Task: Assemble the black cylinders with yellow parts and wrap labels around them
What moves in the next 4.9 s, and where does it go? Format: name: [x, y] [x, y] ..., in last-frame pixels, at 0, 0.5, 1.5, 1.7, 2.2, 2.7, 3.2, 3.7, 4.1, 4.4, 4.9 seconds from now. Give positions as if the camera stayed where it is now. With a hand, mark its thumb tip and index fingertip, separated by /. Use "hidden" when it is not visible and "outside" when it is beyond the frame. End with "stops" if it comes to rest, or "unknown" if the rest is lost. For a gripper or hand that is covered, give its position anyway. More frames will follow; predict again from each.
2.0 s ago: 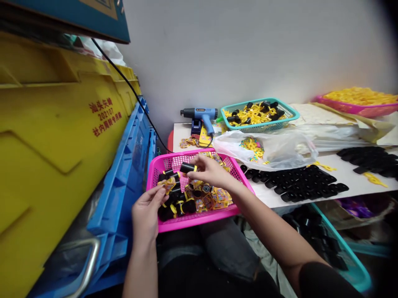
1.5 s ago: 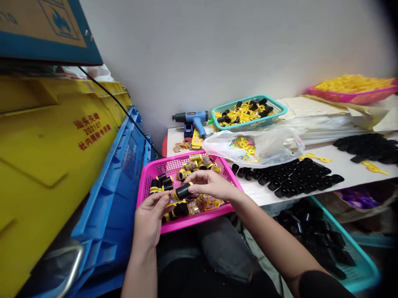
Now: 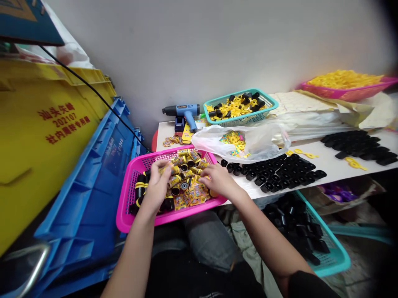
black cylinder with yellow cap: hidden hidden hidden [147, 173] [161, 190] [168, 192] [171, 198] [174, 196] [172, 176] hidden hidden
yellow printed label sleeve: hidden hidden [133, 192] [131, 195] [149, 192] [163, 194] [166, 199] [169, 197] [170, 177] hidden hidden
left hand: [173, 170]/[169, 165] [179, 188]/[179, 181] [126, 186]/[126, 183] [124, 190]/[125, 188] [144, 187]/[146, 187] [171, 197]/[168, 185] [174, 204]/[171, 192] [179, 198]/[176, 188] [175, 177]/[173, 167] [158, 183]/[159, 177] [184, 186]/[184, 176]
right hand: [200, 180]/[202, 180] [198, 183]/[200, 185] [156, 177]/[150, 174] [152, 174]/[149, 172] [167, 187]/[164, 183] [177, 192]/[172, 182] [181, 196]/[171, 189] [181, 193]/[177, 186] [201, 185]/[205, 184] [201, 187]/[204, 187] [186, 184]/[183, 182]

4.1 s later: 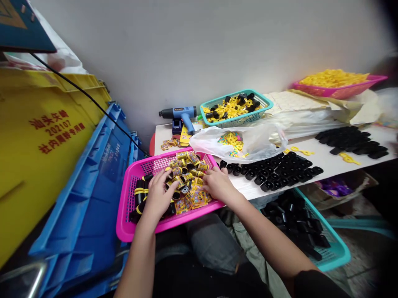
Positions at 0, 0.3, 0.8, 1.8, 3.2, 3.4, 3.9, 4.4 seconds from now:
black cylinder with yellow cap: hidden hidden hidden [210, 192] [196, 193] [195, 194] [187, 206] [169, 172]
yellow printed label sleeve: hidden hidden hidden [170, 194] [183, 198] [187, 198] [182, 207] [166, 172]
left hand: [176, 180]/[173, 170] [159, 188]/[160, 181] [185, 189]/[185, 179] [170, 189]/[170, 185] [179, 194]/[181, 190] [183, 194]/[185, 189] [193, 209]/[192, 198] [179, 174]/[176, 167]
right hand: [202, 187]/[206, 186] [202, 189]/[205, 190] [187, 187]/[184, 186] [207, 186]/[208, 183] [201, 194]/[197, 189] [198, 197]/[194, 191] [196, 203]/[182, 197] [212, 172]/[206, 169]

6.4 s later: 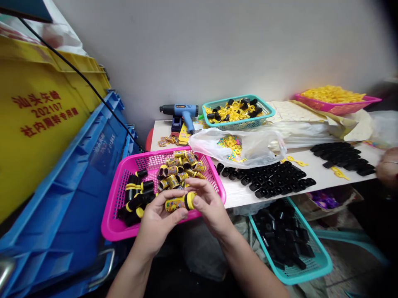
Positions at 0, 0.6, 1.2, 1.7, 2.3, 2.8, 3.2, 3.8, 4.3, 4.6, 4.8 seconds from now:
black cylinder with yellow cap: [181, 202] [181, 211] [174, 164] hidden hidden hidden hidden hidden hidden hidden hidden
yellow printed label sleeve: [175, 204] [176, 211] [173, 164] hidden hidden hidden hidden hidden hidden hidden hidden
black cylinder with yellow cap: hidden hidden hidden hidden [193, 204] [194, 203] [195, 203] [196, 203] [190, 191] [185, 197] [186, 199]
yellow printed label sleeve: hidden hidden hidden hidden [178, 191] [182, 195] [177, 203] [156, 194] [168, 198] [171, 200] [175, 202]
left hand: [185, 208]/[181, 194] [187, 215]/[184, 201] [181, 172]/[176, 158] [178, 185]/[181, 167] [173, 187]/[173, 193] [175, 194]/[175, 188] [176, 198]/[169, 181] [154, 191]/[156, 188] [162, 194]/[165, 190] [167, 196]/[171, 192] [171, 196]/[174, 192]
right hand: [193, 200]/[189, 187] [192, 209]/[186, 197] [204, 176]/[206, 180] [189, 196]/[187, 196] [186, 192]/[180, 195] [187, 194]/[186, 198] [179, 199]/[177, 187] [199, 203]/[196, 200] [195, 198]/[194, 187] [188, 202]/[187, 190] [189, 207]/[188, 191]

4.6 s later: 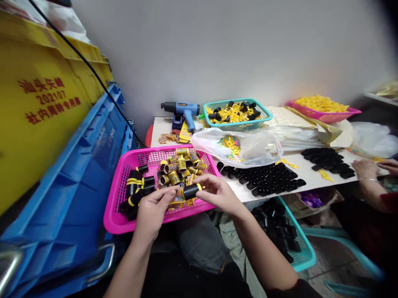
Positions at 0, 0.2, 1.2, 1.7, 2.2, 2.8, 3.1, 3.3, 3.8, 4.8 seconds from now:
black cylinder with yellow cap: [192, 191] [193, 193] [189, 204] [188, 206] [190, 210] [176, 160] hidden hidden hidden hidden
yellow printed label sleeve: [178, 195] [182, 196] [185, 204] [185, 205] [188, 209] [174, 160] hidden hidden hidden hidden
left hand: [175, 190]/[177, 187] [179, 190]/[180, 187] [196, 211]/[194, 199] [194, 214]/[191, 201] [199, 223]/[197, 207] [184, 178]/[179, 156] [180, 175]/[173, 153] [174, 170]/[172, 161] [168, 178]/[160, 172] [165, 184]/[164, 184]
right hand: [196, 196]/[194, 184] [197, 200]/[195, 186] [201, 206]/[187, 192] [196, 213]/[188, 186] [201, 224]/[185, 197] [191, 191]/[198, 191] [184, 194]/[186, 185] [190, 191]/[192, 191] [191, 182]/[189, 178] [190, 183]/[188, 172]

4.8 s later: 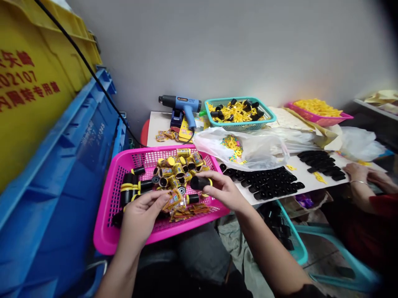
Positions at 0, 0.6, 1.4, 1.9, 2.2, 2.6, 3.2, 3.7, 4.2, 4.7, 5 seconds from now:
black cylinder with yellow cap: [201, 183] [196, 215] [201, 248] [171, 167] hidden hidden hidden hidden hidden hidden hidden
yellow printed label sleeve: [173, 199] [188, 217] [197, 248] [168, 168] hidden hidden hidden hidden hidden hidden hidden
black cylinder with yellow cap: hidden hidden hidden hidden hidden hidden hidden hidden [199, 202] [197, 209] [199, 214]
yellow printed label sleeve: hidden hidden hidden hidden hidden [197, 202] [188, 199] [170, 197] [177, 207] [193, 210] [193, 215]
left hand: [170, 195]/[168, 194] [195, 219]/[191, 205] [210, 264]/[212, 247] [180, 171]/[177, 162] [182, 174]/[176, 157] [189, 197]/[182, 185] [194, 206]/[182, 187] [165, 197]/[163, 192] [174, 208]/[174, 200] [194, 210]/[190, 198] [201, 221]/[195, 202]
right hand: [200, 193]/[195, 179] [202, 243]/[195, 208] [225, 287]/[187, 221] [204, 189]/[206, 194] [202, 213]/[203, 217] [202, 194]/[204, 200] [190, 195]/[194, 200] [193, 203]/[184, 192] [209, 203]/[204, 192] [208, 215]/[201, 200] [215, 221]/[200, 199]

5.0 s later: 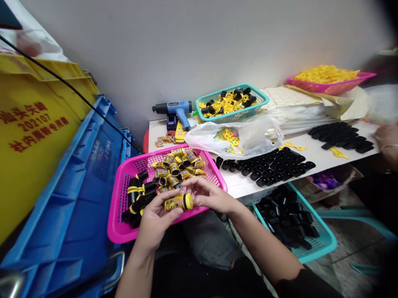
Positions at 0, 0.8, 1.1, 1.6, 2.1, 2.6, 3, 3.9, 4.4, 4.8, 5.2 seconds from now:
black cylinder with yellow cap: [180, 202] [186, 219] [185, 216] [170, 170] hidden hidden hidden hidden hidden hidden hidden
yellow printed label sleeve: [175, 204] [182, 221] [181, 217] [168, 171] hidden hidden hidden hidden hidden hidden hidden
left hand: [183, 208]/[179, 193] [190, 229]/[190, 218] [189, 225]/[191, 214] [177, 177]/[173, 165] [180, 181]/[185, 175] [174, 191]/[179, 183] [174, 190]/[180, 184] [134, 205]/[140, 198] [172, 202]/[170, 190] [175, 200]/[174, 186] [181, 202]/[180, 183]
right hand: [191, 205]/[182, 190] [201, 218]/[178, 202] [197, 213]/[179, 202] [194, 157]/[189, 150] [195, 163]/[193, 162] [185, 173]/[186, 168] [179, 171]/[174, 167] [183, 219]/[189, 213] [179, 185]/[189, 192] [185, 186]/[196, 188] [184, 182]/[189, 179]

